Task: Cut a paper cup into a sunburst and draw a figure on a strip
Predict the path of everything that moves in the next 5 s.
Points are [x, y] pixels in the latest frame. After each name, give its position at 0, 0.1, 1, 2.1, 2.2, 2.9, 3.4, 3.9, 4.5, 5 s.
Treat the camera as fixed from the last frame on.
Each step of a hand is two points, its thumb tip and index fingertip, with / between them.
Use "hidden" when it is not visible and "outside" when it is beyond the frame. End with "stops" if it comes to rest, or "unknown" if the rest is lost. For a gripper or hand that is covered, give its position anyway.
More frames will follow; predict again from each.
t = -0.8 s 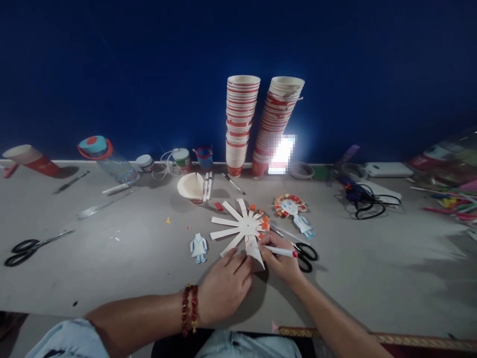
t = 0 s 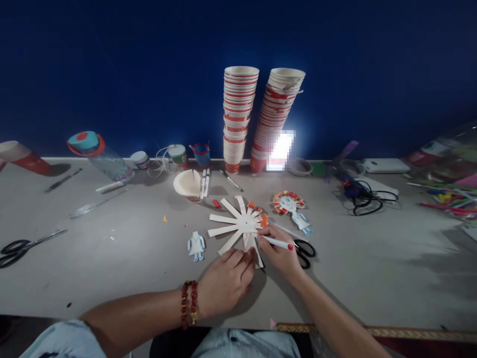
right hand: [260, 236]/[259, 240] [261, 236]/[259, 240] [260, 236]/[258, 240] [261, 239]/[260, 244] [261, 238]/[261, 244] [262, 238]/[263, 246] [264, 238]/[265, 246] stops

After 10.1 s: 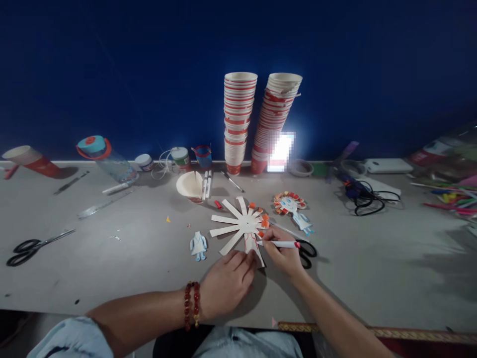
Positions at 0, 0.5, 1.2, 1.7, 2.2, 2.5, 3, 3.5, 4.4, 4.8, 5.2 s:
white marker with red end: [282, 244] [275, 244] [273, 244] [279, 246] [278, 252] [276, 254] [278, 254] [277, 254] [275, 250] stops
left hand: [255, 287]/[258, 261] [254, 285]/[258, 262] [254, 285]/[259, 262] [251, 287]/[257, 267] stops
right hand: [265, 241]/[266, 246] [260, 240]/[260, 246] [259, 240]/[259, 246] [262, 241]/[262, 246] [262, 247]/[263, 253] [261, 250]/[262, 256] [260, 249]/[262, 255] [261, 249]/[262, 255] [261, 244]/[260, 250] stops

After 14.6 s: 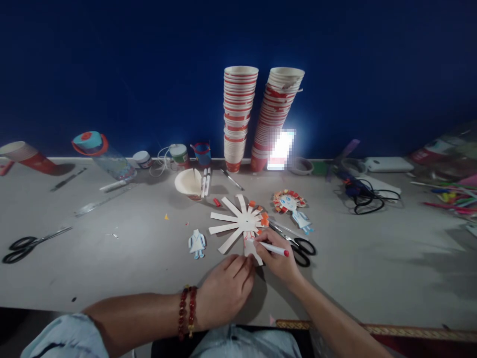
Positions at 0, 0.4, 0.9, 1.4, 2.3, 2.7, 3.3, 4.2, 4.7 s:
left hand: [252, 290]/[256, 266] [253, 291]/[256, 266] [254, 292]/[256, 269] [253, 293]/[255, 271] [253, 295]/[253, 274] [254, 296]/[253, 274] [254, 298]/[253, 276] stops
right hand: [258, 241]/[258, 247] [256, 242]/[257, 247] [256, 242]/[257, 248] [257, 243]/[258, 249] [258, 247]/[261, 254] [260, 249]/[260, 255] [259, 250]/[261, 257] [257, 252]/[261, 259] [259, 254]/[260, 260]

